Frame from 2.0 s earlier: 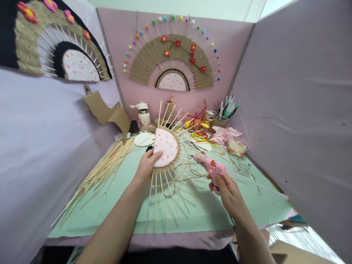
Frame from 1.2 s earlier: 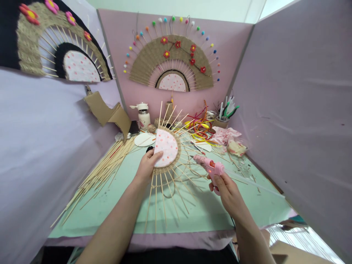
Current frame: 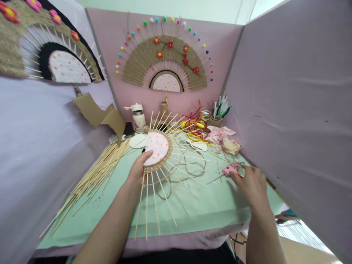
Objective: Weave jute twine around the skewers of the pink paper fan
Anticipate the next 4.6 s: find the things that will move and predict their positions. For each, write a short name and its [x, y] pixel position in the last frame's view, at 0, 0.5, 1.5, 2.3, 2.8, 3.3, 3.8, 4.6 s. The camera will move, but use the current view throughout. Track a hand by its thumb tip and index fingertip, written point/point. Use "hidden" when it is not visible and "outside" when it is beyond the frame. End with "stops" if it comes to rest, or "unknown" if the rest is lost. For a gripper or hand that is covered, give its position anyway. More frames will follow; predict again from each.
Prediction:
pink paper fan with skewers: [157, 149] [165, 153] [167, 155] [163, 152] [159, 150] [158, 149] [158, 148] [151, 147]
pink hot glue gun: [232, 170] [249, 173] stops
jute twine strand: [184, 172] [184, 172] [190, 168] [190, 162] [185, 170] stops
skewer with cream glue blob: hidden hidden hidden hidden hidden hidden [240, 141] [245, 162]
left hand: [153, 152]/[156, 148] [159, 156]/[163, 154] [162, 159]/[165, 156] [157, 156]/[164, 153] [155, 154]/[160, 151] [154, 154]/[160, 150] [154, 154]/[160, 151] [149, 151]/[152, 149]
right hand: [229, 168]/[236, 166] [200, 160]/[197, 159] [196, 161]/[195, 164] [203, 158]/[201, 157] [220, 158]/[221, 154] [238, 134]/[239, 136] [257, 133]/[250, 137] [303, 145]/[289, 154]

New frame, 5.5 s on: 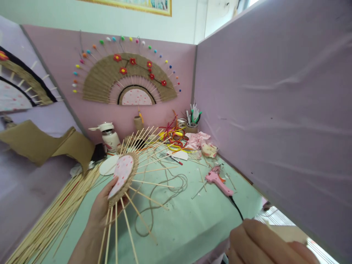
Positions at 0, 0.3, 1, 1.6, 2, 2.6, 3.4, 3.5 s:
pink paper fan with skewers: [123, 174] [124, 174] [124, 172] [123, 172] [126, 173] [131, 172] [129, 174] [127, 174]
pink hot glue gun: [216, 180] [216, 180] [216, 180] [216, 180] [209, 188] hidden hidden hidden
skewer with cream glue blob: [240, 189] [250, 196] [210, 148] hidden hidden hidden hidden hidden
left hand: [121, 180]/[124, 178] [121, 180]/[124, 178] [121, 179]/[124, 177] [122, 179]/[124, 178] [123, 179]/[129, 173] [126, 179]/[134, 173] [126, 177]/[134, 180] [125, 176]/[134, 178]

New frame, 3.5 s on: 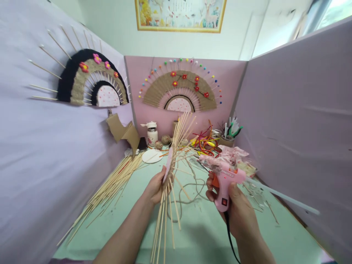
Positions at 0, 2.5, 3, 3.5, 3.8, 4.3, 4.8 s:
pink paper fan with skewers: [169, 164] [172, 171] stops
pink hot glue gun: [225, 176] [191, 169] stops
left hand: [167, 165]/[173, 169] [173, 171]/[182, 174] unknown
right hand: [230, 180]/[214, 176] [194, 174]/[185, 174] [194, 174]/[185, 175] [196, 175]/[186, 174] stops

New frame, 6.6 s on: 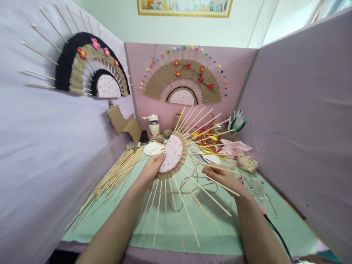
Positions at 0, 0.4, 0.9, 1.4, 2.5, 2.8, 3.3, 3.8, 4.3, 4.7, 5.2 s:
pink paper fan with skewers: [172, 154] [166, 158] [163, 158] [162, 158] [165, 159] [166, 160] [179, 168] [173, 163] [176, 166] [177, 167] [174, 164]
jute twine strand: [197, 180] [198, 179] [198, 178] [200, 178] [201, 179] [199, 179] [205, 172] [200, 173] [198, 176] stops
left hand: [168, 155]/[170, 158] [162, 156]/[162, 162] [158, 157]/[157, 164] [159, 157]/[157, 164] [161, 158]/[159, 165] [163, 159]/[161, 166] [175, 167]/[171, 174] [170, 162]/[168, 167] [173, 165]/[170, 171] [174, 166]/[172, 172] [171, 164]/[169, 169]
right hand: [203, 172]/[202, 176] [213, 166]/[214, 162] [219, 165]/[222, 162] [220, 164]/[223, 161] [219, 162]/[222, 160] [217, 161]/[219, 160] [211, 159]/[213, 160] [213, 161]/[213, 164] [202, 170]/[202, 171] [201, 170]/[203, 172] [204, 169]/[202, 168]

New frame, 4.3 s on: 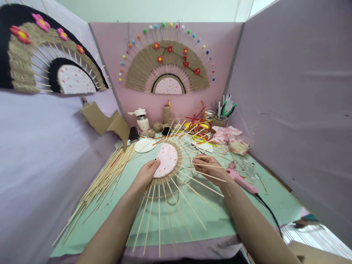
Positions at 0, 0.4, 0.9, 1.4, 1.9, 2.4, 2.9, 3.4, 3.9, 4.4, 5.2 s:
pink paper fan with skewers: [167, 160] [168, 161] [165, 159] [164, 160] [166, 161] [167, 162] [167, 162] [161, 157] [158, 155] [157, 155] [165, 159]
pink hot glue gun: [238, 177] [238, 177] [238, 177] [238, 177] [238, 177] [238, 177] [238, 177] [238, 177] [238, 177] [237, 175] [208, 174]
jute twine strand: [190, 167] [190, 168] [189, 167] [189, 169] [191, 171] [191, 172] [191, 172] [191, 169] [187, 176] stops
left hand: [163, 160]/[162, 166] [164, 161]/[163, 166] [161, 160]/[161, 164] [161, 160]/[161, 164] [162, 161]/[161, 166] [163, 163]/[161, 168] [163, 162]/[161, 167] [158, 158]/[157, 162] [154, 156]/[153, 159] [154, 156]/[154, 158] [160, 160]/[159, 164]
right hand: [193, 161]/[194, 161] [193, 161]/[194, 163] [195, 159]/[193, 158] [198, 160]/[193, 165] [197, 170]/[193, 169] [195, 173]/[194, 172] [197, 169]/[193, 169] [198, 162]/[195, 165] [244, 179]/[247, 173] [236, 177]/[238, 178] [220, 177]/[214, 182]

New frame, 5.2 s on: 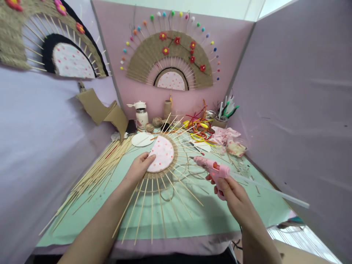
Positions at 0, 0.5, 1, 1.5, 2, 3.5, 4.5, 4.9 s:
pink hot glue gun: [215, 172] [211, 171] [209, 171] [208, 171] [209, 171] [228, 169] [235, 179] [238, 182]
jute twine strand: [184, 173] [184, 173] [184, 173] [184, 173] [184, 173] [184, 173] [194, 169] [193, 169]
right hand: [218, 176]/[211, 181] [214, 175]/[207, 179] [213, 176]/[207, 178] [213, 176]/[206, 177] [212, 176]/[207, 180] [229, 177]/[223, 181] [208, 159]/[203, 156] [198, 160]/[199, 161]

